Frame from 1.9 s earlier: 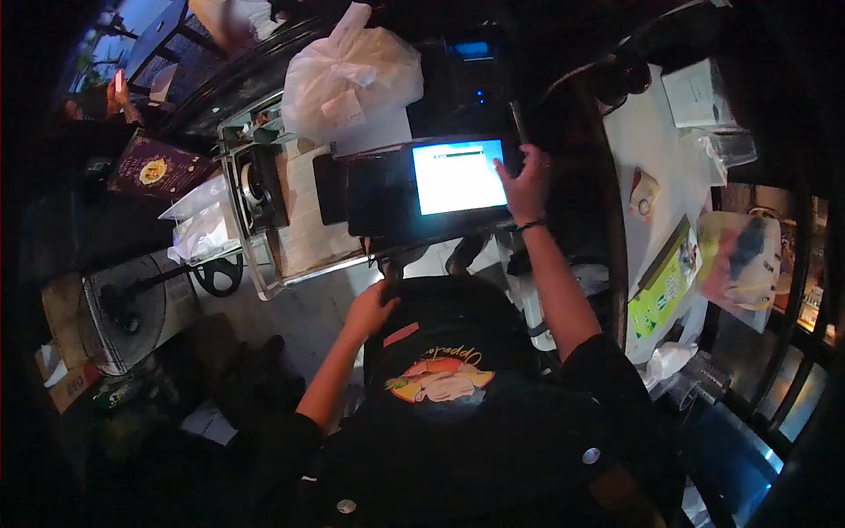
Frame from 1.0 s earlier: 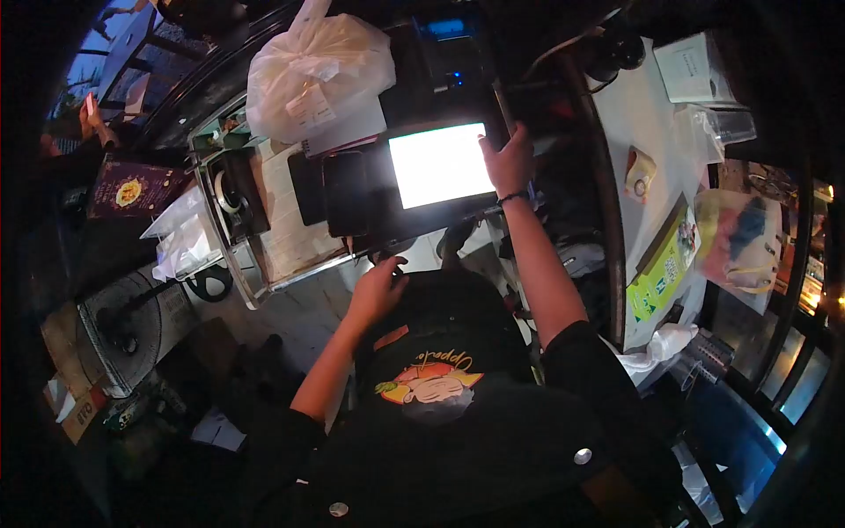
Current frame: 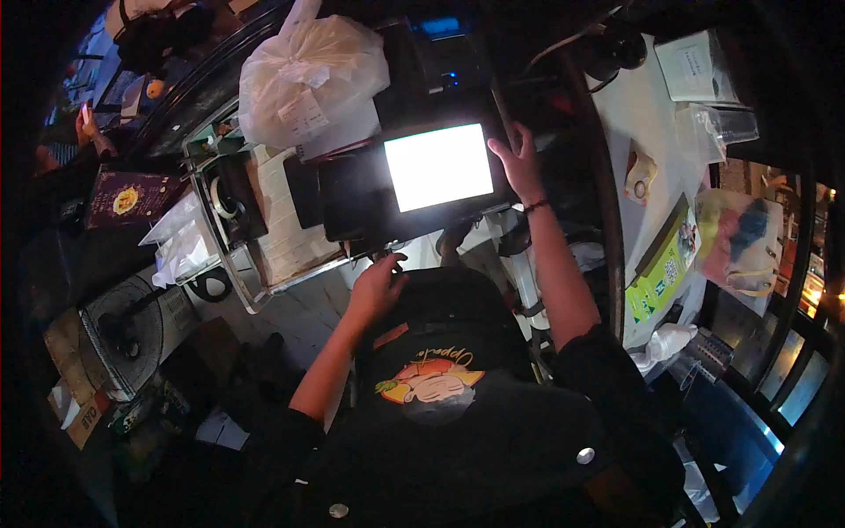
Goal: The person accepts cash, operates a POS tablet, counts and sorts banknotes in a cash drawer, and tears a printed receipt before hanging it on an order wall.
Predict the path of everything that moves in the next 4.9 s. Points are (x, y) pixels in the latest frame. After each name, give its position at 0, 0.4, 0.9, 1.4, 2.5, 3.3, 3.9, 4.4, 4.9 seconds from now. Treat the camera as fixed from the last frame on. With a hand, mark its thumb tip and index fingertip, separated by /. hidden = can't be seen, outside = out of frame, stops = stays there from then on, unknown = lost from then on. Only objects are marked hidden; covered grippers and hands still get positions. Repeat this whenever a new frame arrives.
left hand: (404, 275)/(401, 257) (407, 273)/(405, 255) (407, 276)/(404, 256) (400, 275)/(397, 257) (404, 274)/(403, 258) (394, 243)/(397, 229) (389, 235)/(391, 230) (395, 235)/(398, 230) (394, 236)/(398, 231)
right hand: (488, 140)/(513, 120) (490, 150)/(518, 129) (477, 149)/(516, 125) (409, 136)/(423, 119) (485, 135)/(515, 121) (488, 183)/(525, 135) (488, 154)/(518, 128) (484, 131)/(513, 113) (482, 149)/(514, 110)

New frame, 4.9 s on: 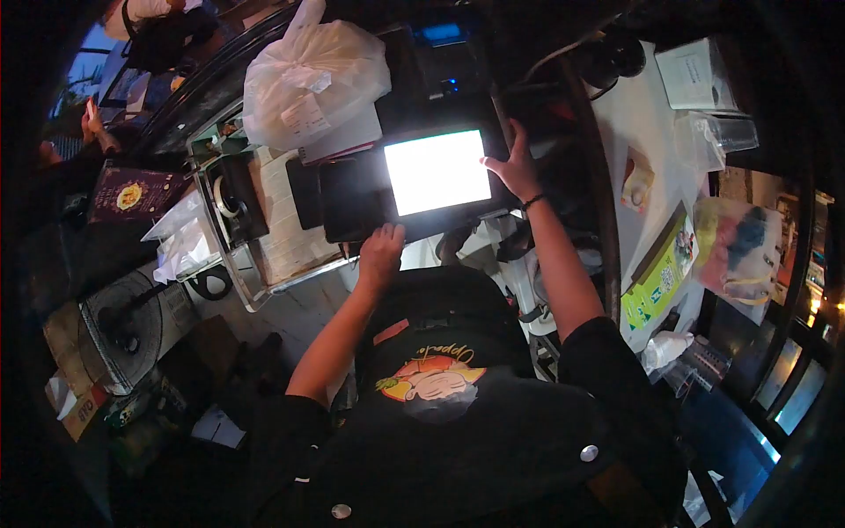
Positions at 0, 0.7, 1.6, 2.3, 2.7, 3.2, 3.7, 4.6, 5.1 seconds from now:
left hand: (393, 239)/(396, 234) (392, 239)/(397, 232) (390, 245)/(397, 233) (374, 300)/(367, 288) (326, 394)/(319, 387) (329, 392)/(322, 387) (345, 349)/(337, 341) (369, 255)/(372, 253) (339, 278)/(352, 286)
right hand: (480, 155)/(514, 116) (481, 152)/(514, 117) (481, 147)/(513, 117) (463, 250)/(471, 235) (418, 314)/(423, 297) (399, 315)/(404, 303) (447, 291)/(449, 273) (418, 300)/(418, 284) (354, 288)/(355, 284)

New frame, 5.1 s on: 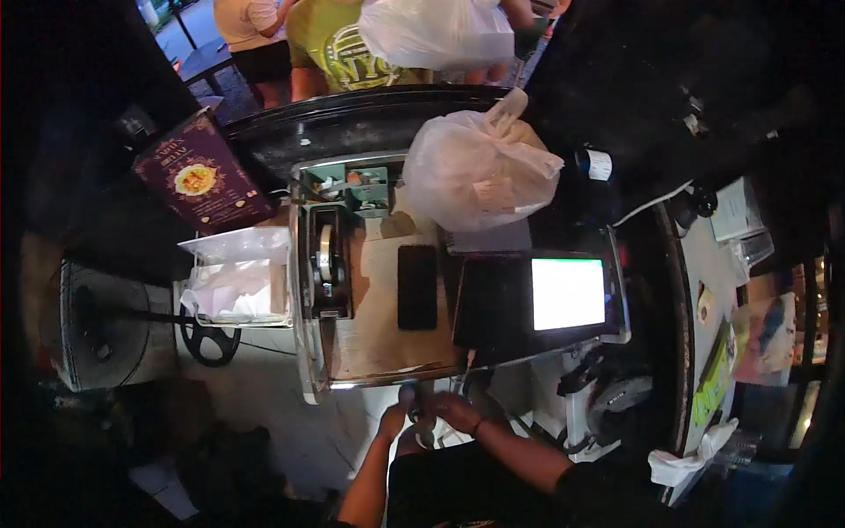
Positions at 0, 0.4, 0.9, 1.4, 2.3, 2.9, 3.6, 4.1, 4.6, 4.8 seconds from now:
white printed receipt: (598, 165) (598, 165) (598, 165) (598, 165) (596, 170) (583, 190) (338, 417) (269, 424) (274, 433) (273, 434)
left hand: (405, 392)/(414, 404) (392, 366)/(392, 358) (384, 367)/(375, 361) (495, 418)/(500, 402) (561, 350)/(578, 333) (578, 254)/(581, 207) (349, 428)/(338, 409) (269, 435)/(268, 422) (275, 444)/(272, 430) (274, 446)/(272, 431)
right hand: (431, 404)/(429, 400) (454, 386)/(449, 374) (516, 414)/(517, 400) (603, 316)/(622, 290) (614, 174)/(608, 156) (594, 197)/(596, 200) (337, 290)/(346, 287) (335, 278)/(344, 279) (328, 276)/(341, 276) (339, 277)/(345, 277)

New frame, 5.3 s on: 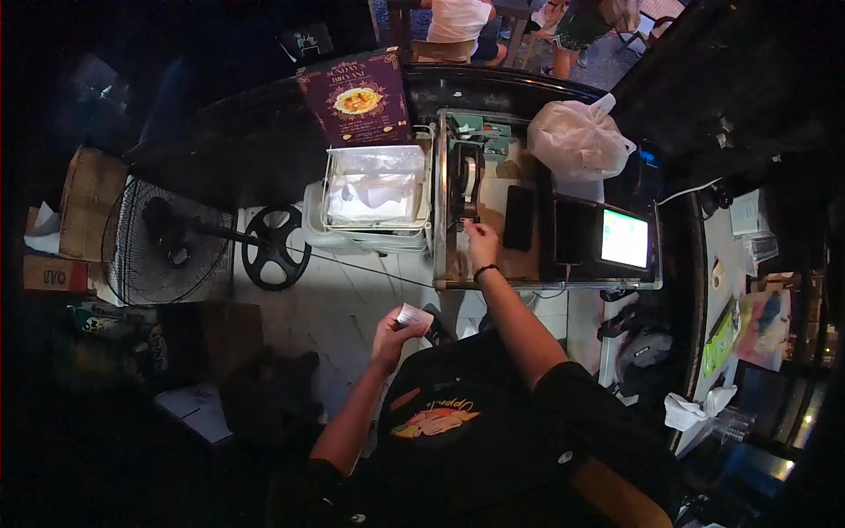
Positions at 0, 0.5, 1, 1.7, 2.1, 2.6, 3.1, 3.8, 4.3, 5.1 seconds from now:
white printed receipt: (415, 318) (400, 326) (376, 517) outside outside outside outside hidden hidden hidden
piece of clear tape: (466, 219) (467, 225) outside outside outside outside hidden hidden hidden hidden
left hand: (422, 322)/(422, 313) (407, 338)/(399, 321) outside outside outside outside outside outside outside outside
right hand: (466, 217)/(466, 226) (466, 229)/(472, 230) outside outside outside outside unknown

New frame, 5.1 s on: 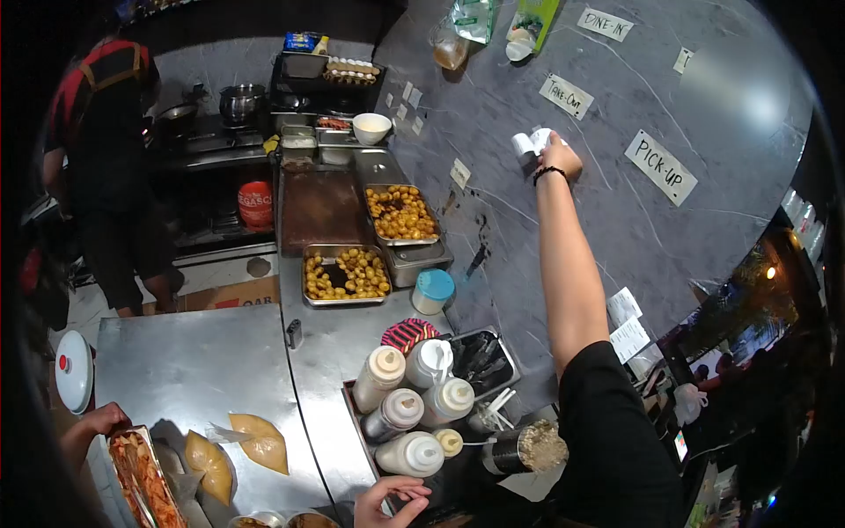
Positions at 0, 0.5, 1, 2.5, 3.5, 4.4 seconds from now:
white printed receipt: (523, 145) (546, 94) (550, 100) hidden hidden hidden
curled white order slip: (541, 137) (564, 83) (568, 88) hidden hidden hidden
left hand: (421, 499)/(415, 479) (425, 489)/(417, 474) (406, 489)/(400, 473) (684, 429)/(682, 428) (703, 445)/(700, 445) (677, 429)/(676, 428)
right hand: (550, 122)/(543, 137) (580, 68)/(581, 82) (597, 72)/(601, 77) (683, 461)/(682, 461) (695, 493)/(697, 492) (664, 468)/(662, 469)

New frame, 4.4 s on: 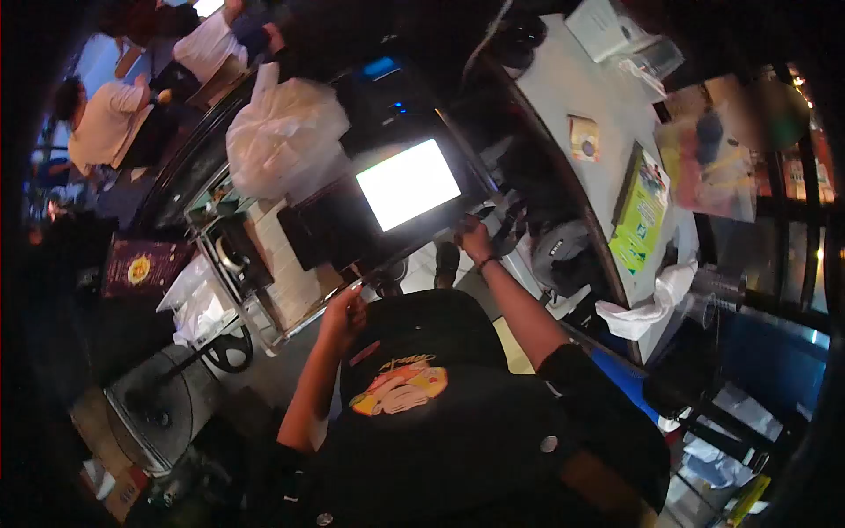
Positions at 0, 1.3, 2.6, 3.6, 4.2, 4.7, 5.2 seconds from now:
black cash drawer: (420, 244) (429, 269) (437, 274) (446, 260) (438, 273) stops
left hand: (356, 282)/(353, 301) (386, 298)/(374, 306) (360, 263)/(322, 261) (345, 267)/(307, 231) (357, 256)/(310, 231) (347, 255)/(307, 234) (343, 256)/(306, 239)
right hand: (455, 220)/(453, 216) (484, 267)/(485, 264) (487, 272)/(484, 269) (494, 262)/(502, 248) (469, 191)/(472, 178) (457, 167)/(466, 172) (462, 179)/(467, 174)

